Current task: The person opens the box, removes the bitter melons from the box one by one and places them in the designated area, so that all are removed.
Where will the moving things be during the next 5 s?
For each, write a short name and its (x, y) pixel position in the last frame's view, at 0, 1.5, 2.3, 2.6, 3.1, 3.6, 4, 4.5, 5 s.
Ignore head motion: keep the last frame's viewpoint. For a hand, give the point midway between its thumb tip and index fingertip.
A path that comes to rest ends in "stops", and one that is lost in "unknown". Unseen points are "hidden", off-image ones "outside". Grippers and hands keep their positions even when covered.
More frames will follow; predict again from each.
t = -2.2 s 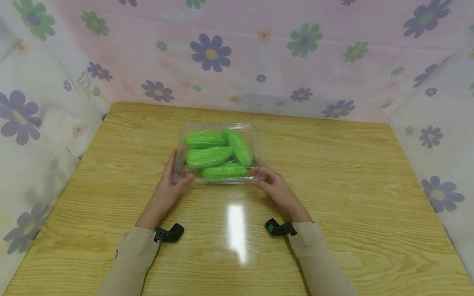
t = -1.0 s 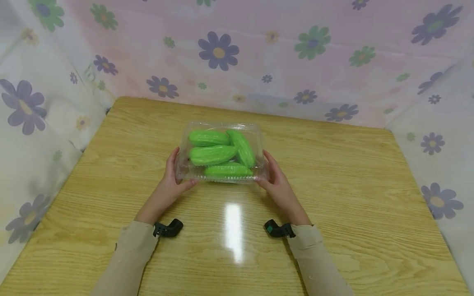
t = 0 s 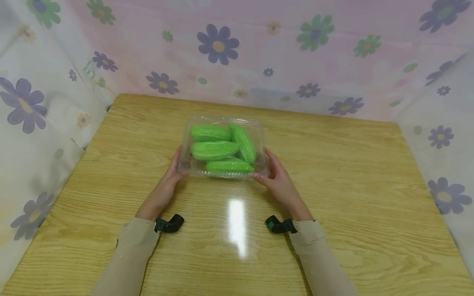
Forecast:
clear plastic clamshell box: (224, 148) (219, 150) (215, 160) (212, 161) (213, 162) (213, 161) (214, 159) (215, 155) (216, 153)
left hand: (187, 158) (179, 151) (177, 153) (176, 155) (178, 152) (177, 154) stops
right hand: (264, 161) (262, 164) (263, 171) (262, 171) (265, 165) (269, 146) (269, 134) (268, 128) (265, 130)

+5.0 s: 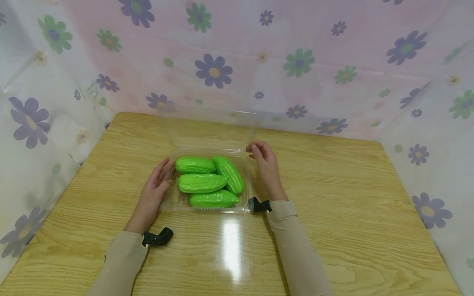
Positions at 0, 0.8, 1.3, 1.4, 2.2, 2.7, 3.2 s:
right hand: (256, 145) (256, 146) (257, 146) (257, 146) (252, 154) (249, 155) (249, 158)

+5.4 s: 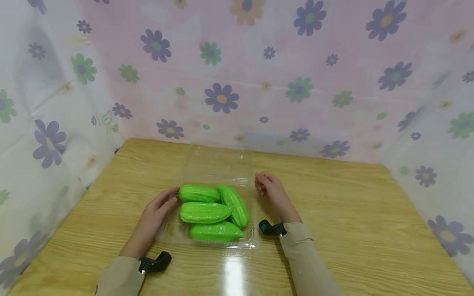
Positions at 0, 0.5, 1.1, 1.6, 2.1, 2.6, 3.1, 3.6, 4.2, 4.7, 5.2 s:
green bitter melon: (205, 212) (205, 212) (205, 212) (205, 212) (204, 211) (203, 210) (203, 213) (204, 201) (225, 190) (249, 177) (256, 176)
right hand: (261, 179) (264, 171) (244, 173) (212, 191) (203, 203) (202, 209) (203, 212) (207, 202) (227, 183) (252, 167) (262, 166)

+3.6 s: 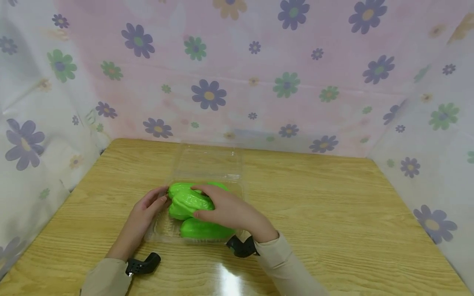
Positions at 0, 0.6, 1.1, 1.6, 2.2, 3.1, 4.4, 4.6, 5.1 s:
green bitter melon: (193, 200) (214, 187) (238, 173) (246, 172) (254, 176) (265, 178) (294, 180) (300, 179) (302, 179)
right hand: (195, 200) (215, 179) (240, 163) (250, 162) (260, 165) (274, 167) (302, 169) (308, 169) (311, 169)

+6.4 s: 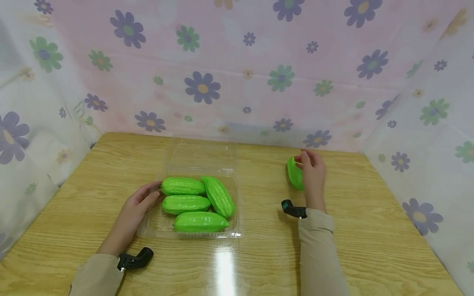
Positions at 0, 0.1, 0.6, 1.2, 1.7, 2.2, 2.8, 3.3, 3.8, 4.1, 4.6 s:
right hand: (307, 151) (300, 150) (272, 152) (245, 161) (237, 167) (231, 171) (220, 182) (216, 188) (213, 191) (213, 191) (216, 183)

